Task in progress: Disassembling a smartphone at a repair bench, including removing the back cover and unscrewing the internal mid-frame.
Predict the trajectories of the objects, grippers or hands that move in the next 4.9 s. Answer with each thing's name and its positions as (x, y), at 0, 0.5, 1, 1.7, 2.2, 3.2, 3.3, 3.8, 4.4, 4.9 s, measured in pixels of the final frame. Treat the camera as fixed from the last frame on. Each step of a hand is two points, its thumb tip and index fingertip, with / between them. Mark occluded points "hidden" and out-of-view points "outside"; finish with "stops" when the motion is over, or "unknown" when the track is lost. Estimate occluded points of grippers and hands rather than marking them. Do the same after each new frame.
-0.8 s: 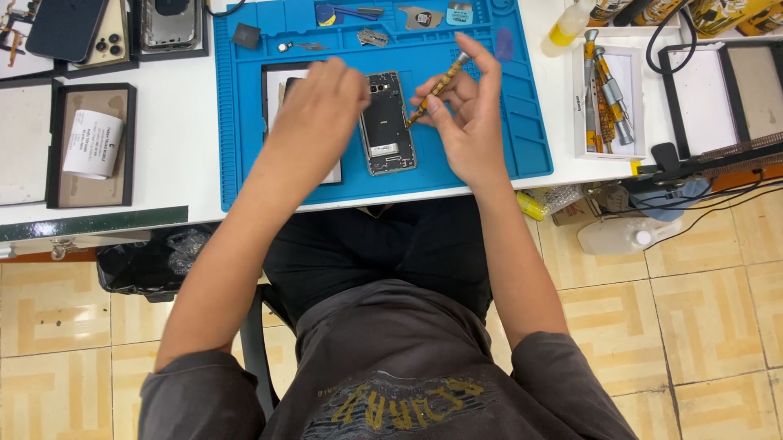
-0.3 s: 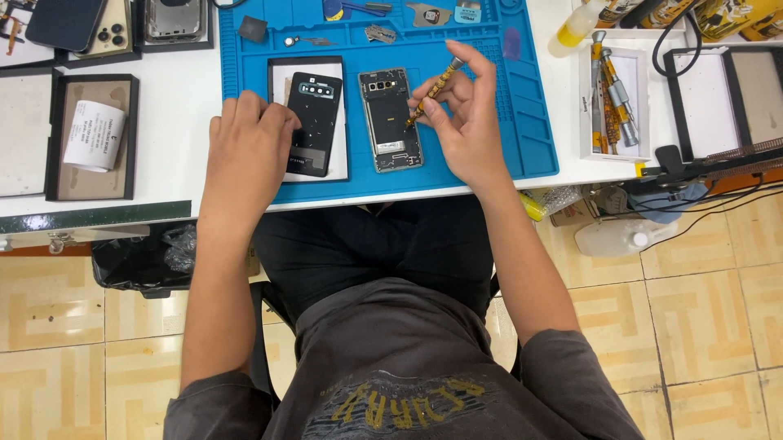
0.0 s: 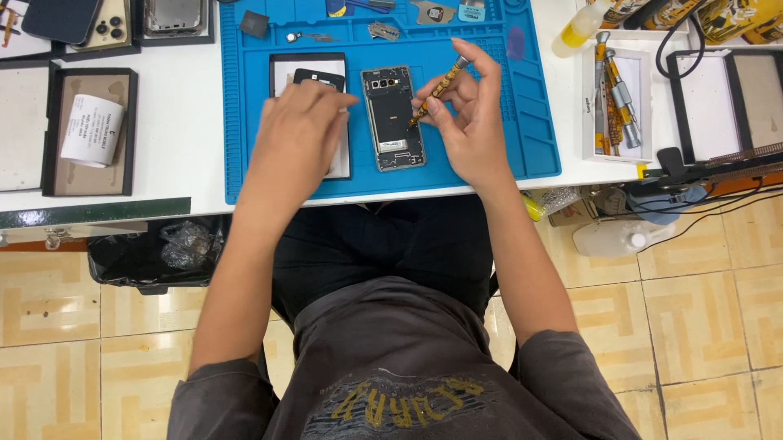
yellow patterned precision screwdriver: (438, 89) (440, 90) (439, 90) (416, 98) (426, 102) (420, 98) (423, 99) (422, 101) (431, 93) (436, 91)
left hand: (343, 116)/(353, 101) (396, 165)/(396, 134) (395, 164)/(395, 136) (395, 166)/(397, 134) (441, 119)/(426, 105) (387, 187)/(386, 164) (385, 188)/(385, 163) (384, 190)/(386, 163) (387, 154)/(384, 140) (402, 131)/(407, 124)
right hand: (428, 100)/(454, 48) (428, 99)/(453, 50) (429, 99)/(453, 52) (412, 104)/(410, 65) (463, 115)/(428, 75) (411, 110)/(413, 71) (414, 106)/(419, 73) (411, 112)/(417, 73) (413, 115)/(433, 59) (419, 111)/(443, 51)

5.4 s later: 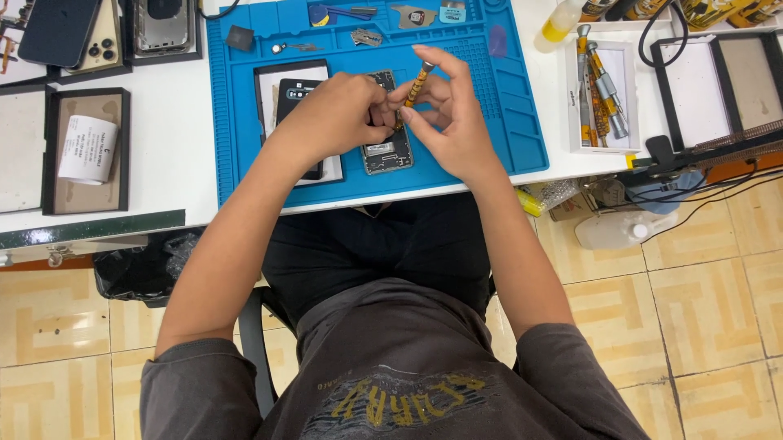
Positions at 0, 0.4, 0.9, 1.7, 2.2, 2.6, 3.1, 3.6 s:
yellow patterned precision screwdriver: (414, 92) (419, 92) (442, 73) (455, 69) (457, 72) (454, 75) (453, 74) (449, 78)
left hand: (386, 132)/(388, 128) (390, 133)/(387, 126) (390, 125)/(386, 125) (279, 136)/(280, 136) (376, 146)/(380, 124) (377, 143)/(377, 129) (370, 140)/(378, 130) (360, 142)/(367, 147)
right hand: (400, 112)/(417, 53) (407, 103)/(428, 47) (427, 80)/(466, 26) (442, 69)/(487, 23) (446, 71)/(485, 22) (443, 73)/(482, 22) (441, 75)/(478, 23) (438, 78)/(474, 26)

